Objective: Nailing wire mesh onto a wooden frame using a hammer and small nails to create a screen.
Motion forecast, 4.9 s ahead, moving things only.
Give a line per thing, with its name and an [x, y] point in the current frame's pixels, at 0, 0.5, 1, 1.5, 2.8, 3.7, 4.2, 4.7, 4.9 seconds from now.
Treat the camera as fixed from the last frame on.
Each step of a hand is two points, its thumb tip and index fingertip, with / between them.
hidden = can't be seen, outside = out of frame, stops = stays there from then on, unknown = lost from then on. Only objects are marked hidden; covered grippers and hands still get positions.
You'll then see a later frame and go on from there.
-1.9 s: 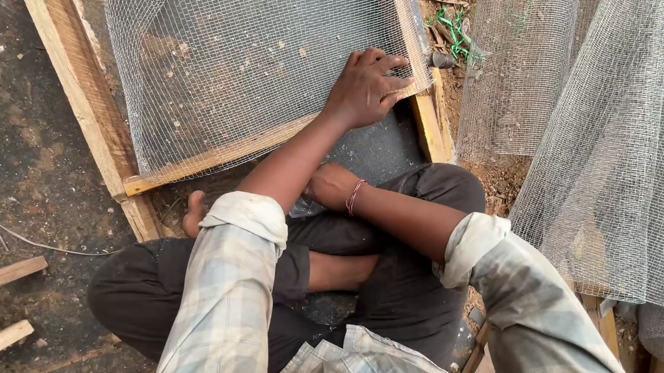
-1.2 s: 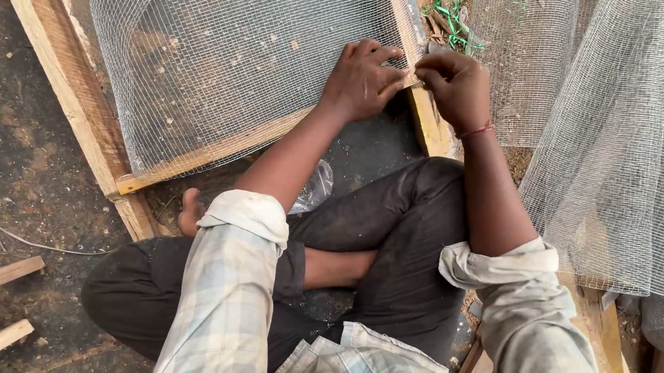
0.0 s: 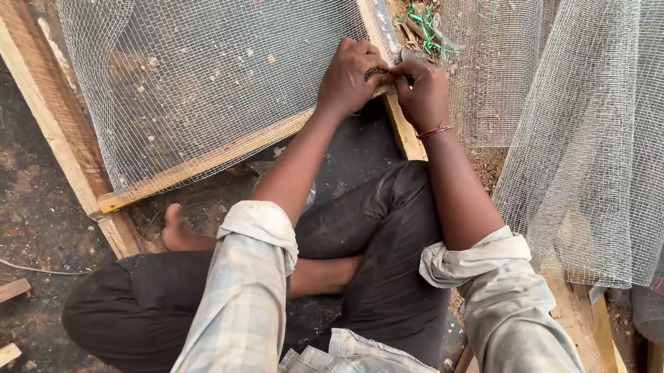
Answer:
hammer with wooden handle: [411, 55] [425, 64] [416, 67] [429, 78] [419, 71] [416, 74] [410, 67] [407, 92] [426, 69]
left hand: [385, 80]/[385, 71] [387, 75]/[382, 73] [384, 75]/[379, 72] [388, 77]/[380, 75] [384, 90]/[367, 57] stops
right hand: [397, 77]/[394, 71] [412, 90]/[418, 90] [418, 86]/[424, 88] [431, 115]/[449, 72] [426, 111]/[438, 68] [425, 110]/[433, 69] [423, 104]/[431, 58] [428, 113]/[433, 79] [433, 106]/[446, 63]

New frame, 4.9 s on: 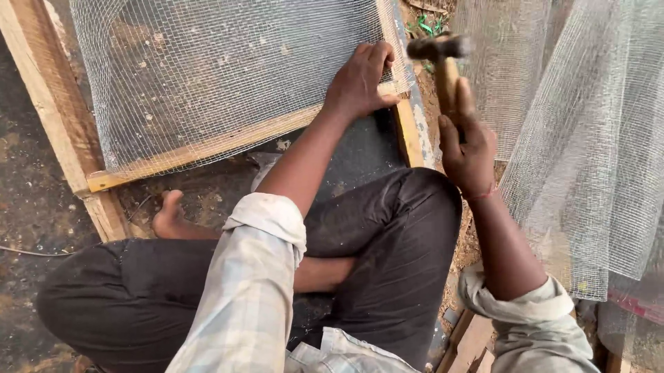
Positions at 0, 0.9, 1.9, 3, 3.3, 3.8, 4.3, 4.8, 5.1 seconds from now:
hammer with wooden handle: [447, 83] [493, 70] [428, 97] [428, 112] [424, 121] stops
left hand: [396, 101]/[389, 64] [398, 105]/[386, 63] [351, 113]/[363, 92] [346, 116]/[357, 96] [347, 116]/[355, 101] [349, 117]/[354, 99] [348, 117]/[354, 102] [346, 112]/[359, 105] [355, 112]/[354, 105]
right hand: [447, 119]/[465, 79] [477, 111]/[507, 71] [423, 118]/[437, 79] [429, 134]/[430, 103] [387, 147]/[385, 126] [303, 186]/[305, 182] [318, 177]/[304, 170] [374, 88]/[372, 84] [366, 93]/[367, 87]

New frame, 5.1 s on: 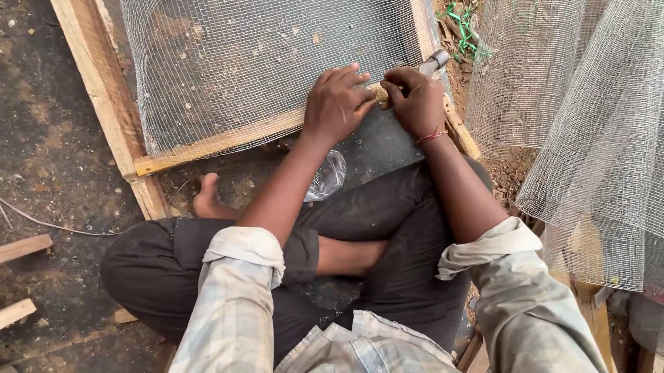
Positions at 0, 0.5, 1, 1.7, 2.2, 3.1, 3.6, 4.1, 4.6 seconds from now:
hammer with wooden handle: [449, 110] [449, 110] [449, 110] [449, 110] [449, 110] [388, 102] [397, 98] [397, 88] [413, 89]
left hand: [371, 102]/[371, 95] [370, 101]/[368, 87] [371, 100]/[368, 84] [372, 99]/[372, 92] [369, 95]/[377, 92] [368, 96]/[379, 90] [368, 96]/[378, 92] [369, 101]/[351, 71] [370, 99]/[350, 70]
right hand: [384, 83]/[384, 78] [385, 88]/[380, 79] [381, 87]/[379, 82] [382, 86]/[376, 78] [424, 113]/[460, 83] [395, 143]/[412, 99] [404, 144]/[419, 101] [403, 134]/[422, 93] [414, 139]/[423, 99]

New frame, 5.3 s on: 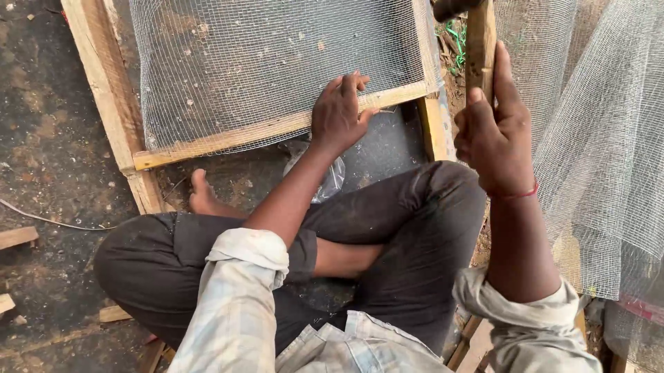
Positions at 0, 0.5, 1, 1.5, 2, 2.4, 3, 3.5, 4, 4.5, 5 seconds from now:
hammer with wooden handle: [479, 52] [474, 52] [430, 99] [395, 120] [391, 120] [395, 118] [393, 149] [411, 162] stops
left hand: [374, 111]/[358, 77] [375, 113]/[358, 89] [368, 114]/[357, 88] [361, 111]/[357, 83] [360, 111]/[361, 76] [319, 128]/[332, 107] [317, 125]/[330, 108] [322, 130]/[327, 110] [323, 130]/[323, 111] [319, 129]/[318, 97] [322, 125]/[309, 115]
right hand: [475, 93]/[499, 40] [476, 88]/[490, 46] [434, 139]/[448, 93] [409, 145]/[426, 108] [393, 147]/[406, 108] [396, 153]/[407, 116] [392, 162]/[389, 156] [320, 178]/[318, 178] [327, 157]/[330, 153] [323, 118]/[320, 114] [321, 117]/[318, 111]

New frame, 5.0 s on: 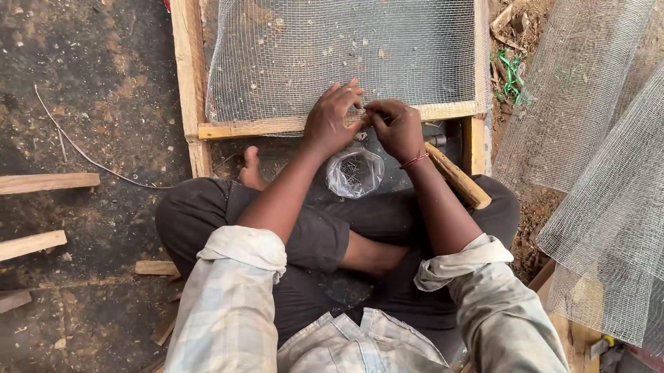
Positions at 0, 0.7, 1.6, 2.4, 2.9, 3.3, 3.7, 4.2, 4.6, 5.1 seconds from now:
hammer with wooden handle: [449, 170] [449, 170] [449, 170] [435, 151] [396, 117] [402, 111] [473, 86] [510, 93] [446, 94] [438, 95]
right hand: [369, 112]/[367, 106] [369, 113]/[369, 108] [377, 122]/[366, 106] [443, 168]/[446, 163] [397, 159]/[413, 116] [402, 152]/[418, 111] [442, 142]/[484, 96] [469, 147]/[534, 110] [426, 150]/[449, 100] [427, 135]/[447, 90]

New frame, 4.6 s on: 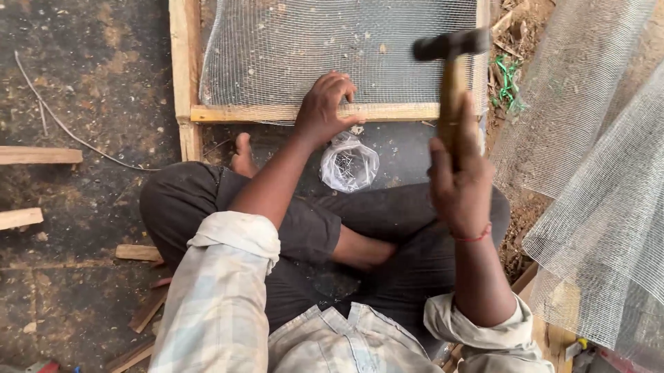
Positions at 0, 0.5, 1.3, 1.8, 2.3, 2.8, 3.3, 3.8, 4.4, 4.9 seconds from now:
hammer with wooden handle: [452, 91] [444, 93] [407, 120] [395, 111] [385, 122] [397, 133] [394, 134] [413, 141] [430, 145] [430, 145]
wooden frame: [334, 113] [334, 113] [334, 113] [334, 113] [334, 113] [334, 113] [343, 106] [354, 113] [350, 107] [350, 107]
wire mesh sheet: [342, 55] [342, 55] [342, 55] [342, 55] [342, 55] [342, 55] [342, 55] [342, 55] [368, 39] [339, 40]
left hand: [362, 121]/[348, 99] [358, 122]/[350, 99] [351, 118]/[348, 93] [351, 119]/[348, 94] [351, 115]/[349, 88] [216, 116]/[180, 111] [203, 147]/[183, 148] [241, 64]/[215, 79] [251, 6]/[220, 25] [210, 49]/[165, 39]
right hand: [426, 147]/[452, 99] [428, 132]/[450, 89] [408, 147]/[412, 113] [396, 152]/[409, 108] [390, 164]/[397, 123] [394, 165]/[409, 121] [389, 163]/[404, 121] [404, 160]/[403, 149] [440, 150]/[482, 124] [353, 115]/[335, 101]

